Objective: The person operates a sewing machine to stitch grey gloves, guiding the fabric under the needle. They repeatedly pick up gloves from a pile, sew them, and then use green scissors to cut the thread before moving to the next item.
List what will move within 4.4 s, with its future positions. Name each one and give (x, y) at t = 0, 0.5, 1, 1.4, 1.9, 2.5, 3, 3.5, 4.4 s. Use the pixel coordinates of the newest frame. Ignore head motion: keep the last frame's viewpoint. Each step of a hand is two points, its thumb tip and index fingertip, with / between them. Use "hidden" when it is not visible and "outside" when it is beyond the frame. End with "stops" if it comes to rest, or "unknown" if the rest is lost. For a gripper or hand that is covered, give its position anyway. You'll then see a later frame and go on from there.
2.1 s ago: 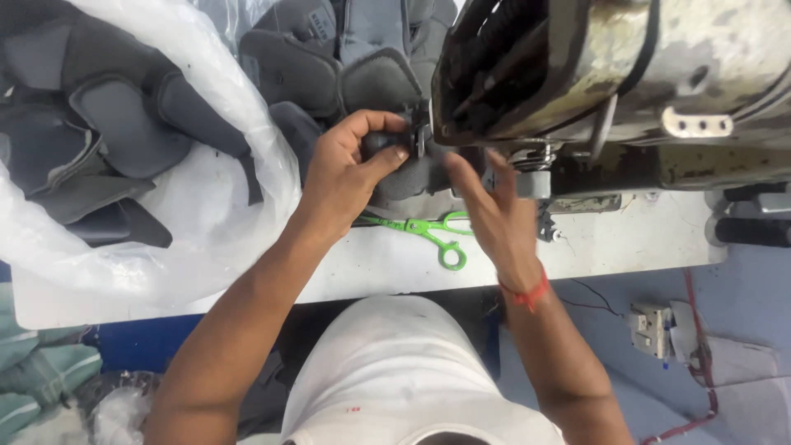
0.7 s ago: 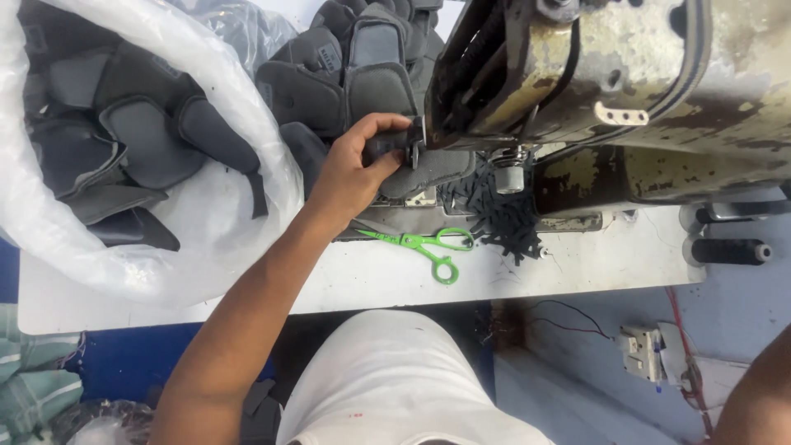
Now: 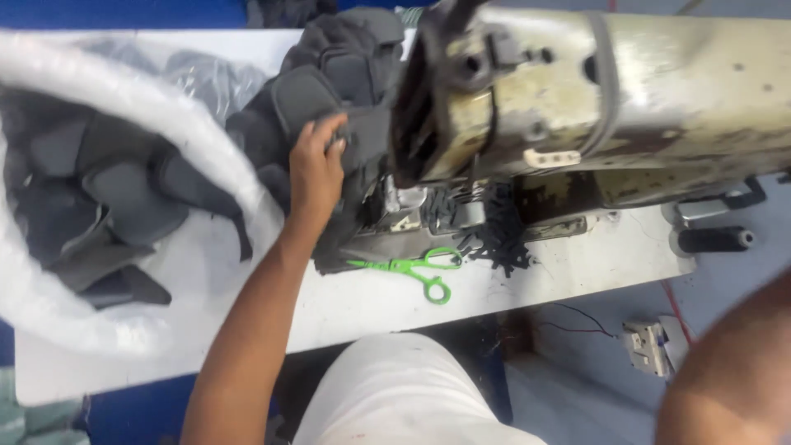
grey padded fabric piece with label: (356, 136) (348, 170) stops
grey padded fabric piece with label: hidden hidden hidden hidden hidden hidden (168, 266) (211, 281) (289, 312)
grey padded fabric piece with label: hidden hidden hidden hidden hidden hidden (149, 261) (167, 283) (193, 270)
small grey fabric strip: hidden hidden (505, 213) (408, 276) (431, 268) (407, 279) (397, 288) (385, 309) (390, 305)
left hand: (340, 143)/(342, 118) (348, 176)/(331, 148) (353, 265)/(355, 254) (409, 293)/(410, 271) (159, 192)/(73, 155) (99, 253)/(26, 212) (209, 296)/(203, 274) (261, 271)/(224, 239) (263, 310)/(254, 289)

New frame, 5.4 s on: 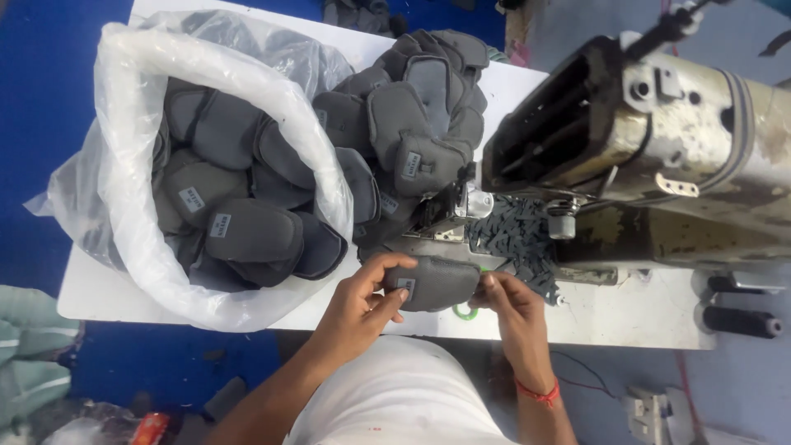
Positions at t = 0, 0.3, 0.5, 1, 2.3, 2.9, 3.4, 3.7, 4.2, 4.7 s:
grey padded fabric piece with label: (433, 283) (404, 282) (386, 277) (391, 278) (465, 265) (445, 295) (451, 302) (454, 294) (461, 281) (466, 277)
small grey fabric strip: (482, 281) (485, 269) (465, 269) (470, 265) (449, 281) (468, 276) hidden hidden hidden hidden
left hand: (405, 294)/(415, 269) (384, 294)/(398, 276) (369, 292)/(374, 266) (370, 289)/(375, 255) (438, 288)/(450, 260) (433, 271)/(443, 240) (530, 231)/(565, 163) (521, 217)/(554, 160) (506, 219)/(533, 152) (482, 219)/(487, 179)
right hand: (486, 282)/(471, 281) (495, 273)/(491, 260) (483, 270)/(480, 257) (488, 268)/(485, 256) (470, 291)/(469, 278) (463, 312)/(460, 287) (470, 303)/(471, 281) (468, 302)/(467, 277) (470, 296)/(474, 278) (475, 299)/(480, 278)

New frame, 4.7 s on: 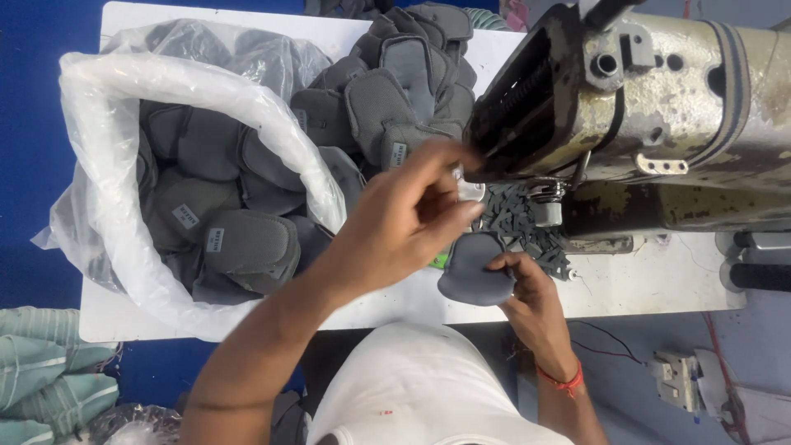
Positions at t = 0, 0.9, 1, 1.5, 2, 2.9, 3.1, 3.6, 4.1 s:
grey padded fabric piece with label: (476, 269) (434, 273) (442, 277) (463, 266) (464, 262) (467, 273) (468, 263) (446, 213) (446, 205)
small grey fabric strip: hidden hidden (466, 280) (451, 282) (452, 277) (452, 277) (449, 269) hidden hidden
left hand: (473, 220)/(475, 177) (427, 288)/(446, 264) (424, 284)/(436, 260) (440, 289)/(442, 257) (449, 290)/(451, 256) (444, 282)/(441, 263) (442, 274)/(438, 256) (435, 203)/(431, 185) (439, 195)/(435, 176)
right hand: (487, 291)/(490, 269) (477, 293)/(476, 255) (488, 287)/(482, 262) (479, 286)/(478, 267) (470, 285)/(484, 255) (492, 256)/(492, 233) (493, 251)/(496, 233) (493, 212)/(489, 193) (485, 223)/(456, 190)

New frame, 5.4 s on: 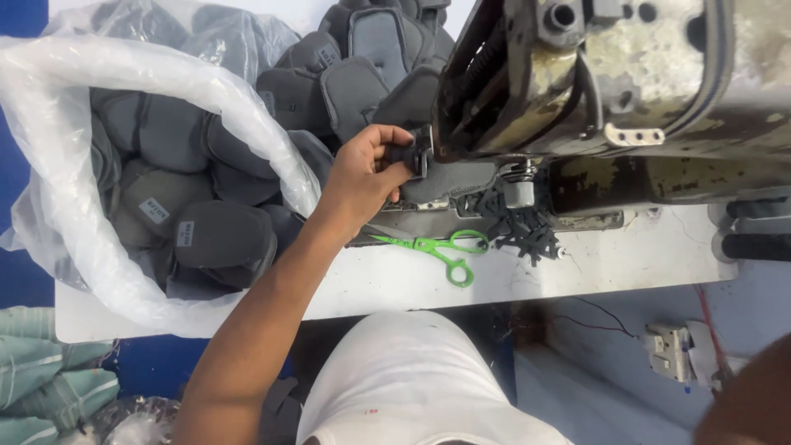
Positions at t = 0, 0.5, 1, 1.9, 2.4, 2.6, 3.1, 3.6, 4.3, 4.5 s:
grey padded fabric piece with label: (439, 173) (444, 188) (437, 204) (436, 204) (435, 201) (432, 200) stops
left hand: (419, 166)/(412, 145) (417, 165)/(422, 142) (421, 203)/(407, 174) (427, 219)/(429, 201) (423, 216)/(429, 205) (422, 213)/(424, 201) stops

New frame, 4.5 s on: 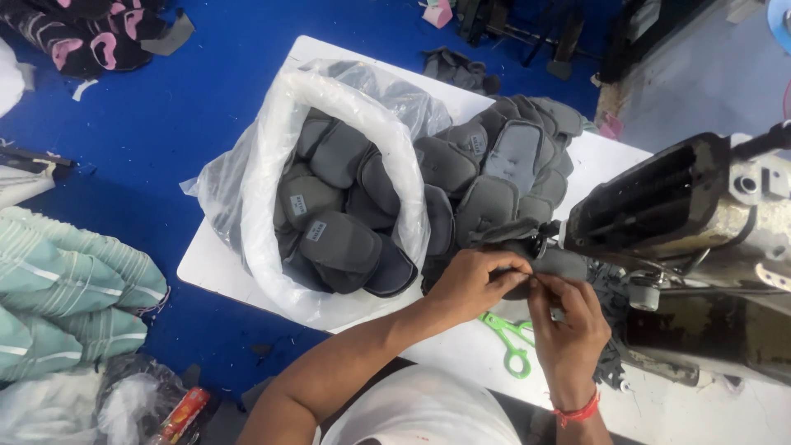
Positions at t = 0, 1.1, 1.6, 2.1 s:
grey padded fabric piece with label: (539, 269) (525, 265) (526, 264) (519, 262)
left hand: (523, 276)/(526, 267) (515, 275)/(520, 224) (526, 266)/(525, 227) (530, 254)/(528, 216)
right hand: (534, 283)/(542, 275) (544, 272)/(544, 275) (544, 271)/(547, 273) (543, 259)/(557, 250)

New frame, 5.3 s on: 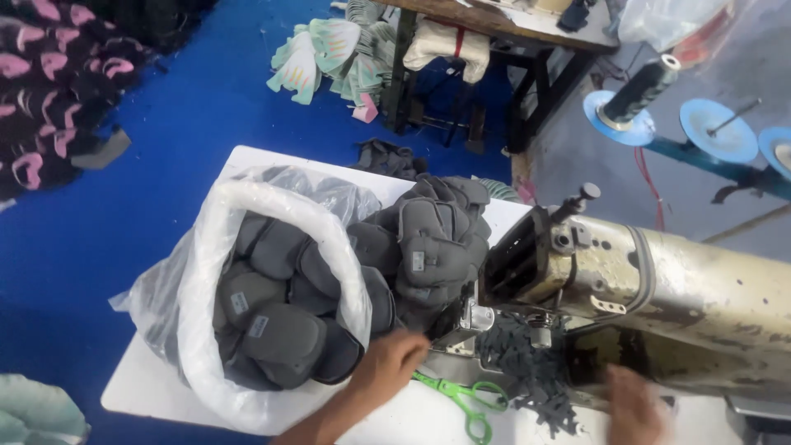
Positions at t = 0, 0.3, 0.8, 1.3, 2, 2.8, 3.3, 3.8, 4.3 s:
grey padded fabric piece with label: (284, 335) (284, 335) (284, 335) (284, 335) (284, 335) (284, 335) (284, 335) (289, 347) (290, 308)
small grey fabric strip: hidden hidden hidden hidden hidden (545, 347) (522, 391) (469, 399) (466, 400)
left hand: (419, 347)/(422, 338) (415, 379)/(416, 371) (426, 378)/(426, 370) (416, 391)/(417, 385) (457, 388)/(458, 380) (544, 357)/(543, 348) (508, 399)/(500, 391) (334, 370)/(310, 322) (284, 317)/(276, 297)

